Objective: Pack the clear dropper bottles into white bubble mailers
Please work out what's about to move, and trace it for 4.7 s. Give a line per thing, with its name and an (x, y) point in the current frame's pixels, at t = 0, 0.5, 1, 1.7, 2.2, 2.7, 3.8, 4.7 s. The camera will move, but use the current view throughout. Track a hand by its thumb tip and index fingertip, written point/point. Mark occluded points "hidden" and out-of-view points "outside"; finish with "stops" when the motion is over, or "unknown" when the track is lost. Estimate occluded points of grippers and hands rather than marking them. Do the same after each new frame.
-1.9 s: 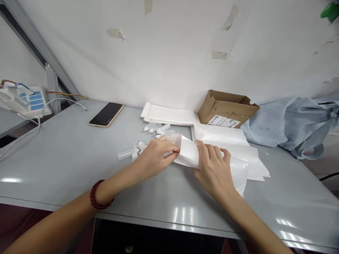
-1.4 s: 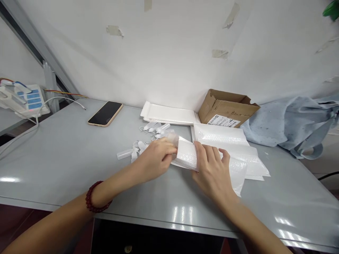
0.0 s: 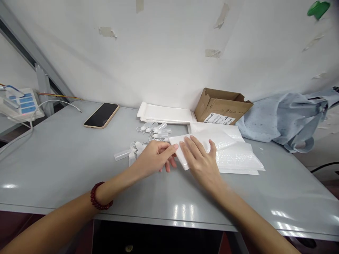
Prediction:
white bubble mailer: (204, 147) (212, 147) (242, 120) (225, 129) stops
white bubble mailer: (166, 113) (166, 113) (166, 113) (166, 113) (169, 112) (165, 105) (195, 133) (204, 160)
left hand: (179, 147)/(177, 160) (179, 151)/(183, 149) (208, 123)/(204, 131) (193, 122)/(188, 132) (170, 119)/(166, 116) (160, 107)/(162, 111) (162, 137)/(165, 132) (160, 137)/(161, 138)
right hand: (192, 153)/(181, 144) (199, 153)/(188, 143) (217, 133)/(225, 118) (212, 136)/(217, 129) (210, 135)/(217, 127) (209, 135)/(215, 127) (207, 145)/(199, 134) (192, 162)/(191, 138)

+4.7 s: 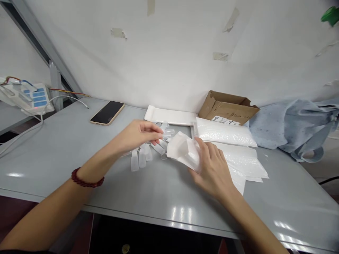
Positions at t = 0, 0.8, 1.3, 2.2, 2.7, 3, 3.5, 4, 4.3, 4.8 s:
white bubble mailer: (207, 162) (203, 167) (203, 171) (212, 159) (210, 161) (208, 161) (206, 165) (205, 168) (209, 170) (226, 161)
clear dropper bottle: (148, 152) (148, 145) hidden hidden hidden hidden hidden hidden hidden hidden
clear dropper bottle: (124, 152) (124, 152) (124, 152) (124, 152) (134, 140) (145, 129) (166, 141) (174, 146) hidden hidden
left hand: (163, 137)/(164, 138) (145, 145)/(150, 146) (172, 159)/(177, 164) (126, 152)/(134, 147) (131, 143)/(136, 138) (149, 131)/(150, 128) (171, 139)/(173, 140) (172, 146)/(174, 145) (178, 156)/(181, 165) (172, 159)/(176, 153)
right hand: (193, 165)/(194, 140) (192, 169)/(188, 145) (187, 172)/(185, 145) (196, 161)/(203, 137) (194, 163)/(199, 138) (193, 162)/(197, 139) (191, 166)/(192, 142) (189, 168)/(189, 143) (190, 168)/(187, 143) (205, 155)/(209, 132)

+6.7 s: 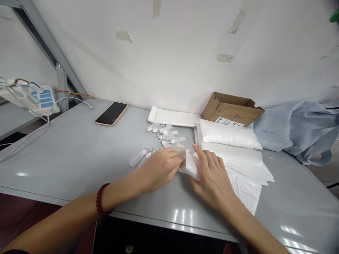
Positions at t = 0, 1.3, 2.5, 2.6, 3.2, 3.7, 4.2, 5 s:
white bubble mailer: (220, 176) (216, 173) (221, 189) (222, 189) (239, 207) (251, 194) (243, 156) (236, 151)
left hand: (180, 161)/(180, 168) (183, 160)/(181, 164) (189, 176)/(188, 171) (195, 180)/(189, 170) (190, 175)/(195, 175) (189, 181)/(192, 189) (216, 152)/(214, 162) (161, 111)/(160, 115)
right hand: (198, 172)/(193, 146) (199, 170)/(200, 143) (194, 176)/(188, 167) (196, 176)/(192, 165) (208, 190)/(199, 182) (211, 178)/(201, 174) (224, 142)/(225, 135) (217, 145)/(221, 139)

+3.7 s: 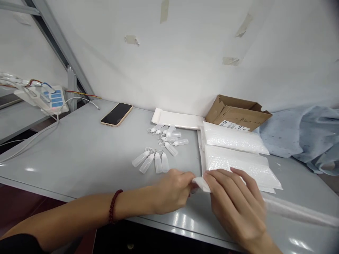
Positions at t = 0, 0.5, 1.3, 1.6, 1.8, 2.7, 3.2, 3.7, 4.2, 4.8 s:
white bubble mailer: (257, 201) (249, 161) (241, 155) stops
white bubble mailer: (177, 119) (177, 119) (177, 119) (177, 119) (177, 120) (180, 120) (180, 117) (188, 78) (221, 176) (215, 180)
left hand: (192, 184)/(195, 192) (220, 155)/(218, 166) (164, 113)/(164, 116) (155, 118)/(154, 117) (157, 120)/(155, 117) (158, 117)/(159, 113) (159, 115)/(160, 113) (158, 69)/(155, 68) (186, 155)/(183, 151) (183, 146)/(176, 154)
right hand: (214, 182)/(204, 177) (228, 146)/(230, 139) (221, 149)/(225, 142) (221, 149)/(224, 142) (221, 149)/(223, 142) (218, 150)/(221, 145) (217, 150)/(221, 145) (219, 148)/(237, 133) (192, 174)/(195, 151) (198, 175)/(200, 151)

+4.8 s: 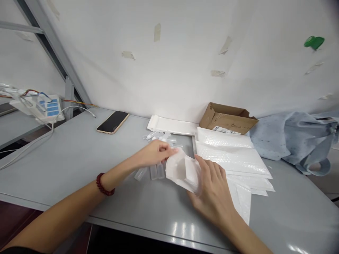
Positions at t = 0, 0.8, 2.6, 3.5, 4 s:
white bubble mailer: (209, 185) (212, 184) (213, 185) (213, 192) (214, 190)
clear dropper bottle: (161, 171) (161, 171) hidden (177, 171) hidden
left hand: (177, 152)/(171, 160) (162, 138)/(159, 139) unknown

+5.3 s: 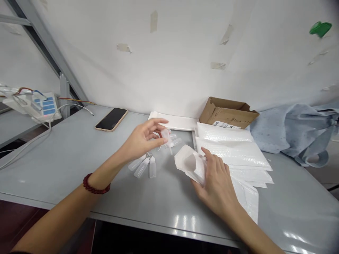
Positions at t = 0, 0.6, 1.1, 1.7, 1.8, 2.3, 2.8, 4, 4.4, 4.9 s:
white bubble mailer: (217, 180) (218, 182) (216, 191) (205, 190) (205, 189) (210, 193) (212, 195) (234, 199) (240, 182) (254, 156)
clear dropper bottle: (166, 138) (184, 165) hidden hidden hidden hidden hidden hidden hidden hidden
left hand: (168, 141)/(170, 128) (185, 168)/(189, 167) (181, 178)/(175, 187) (170, 165)/(160, 168) (167, 166)/(159, 167) (176, 168)/(170, 177) (169, 181)/(170, 188) (182, 198)/(181, 207) (197, 188)/(184, 199) (214, 164)/(210, 181)
right hand: (197, 175)/(200, 149) (194, 177)/(199, 151) (189, 186)/(189, 158) (172, 198)/(180, 169) (179, 187)/(182, 178) (184, 180)/(179, 181) (173, 203)/(173, 194) (206, 200)/(192, 193) (221, 171)/(209, 170) (231, 153)/(234, 149)

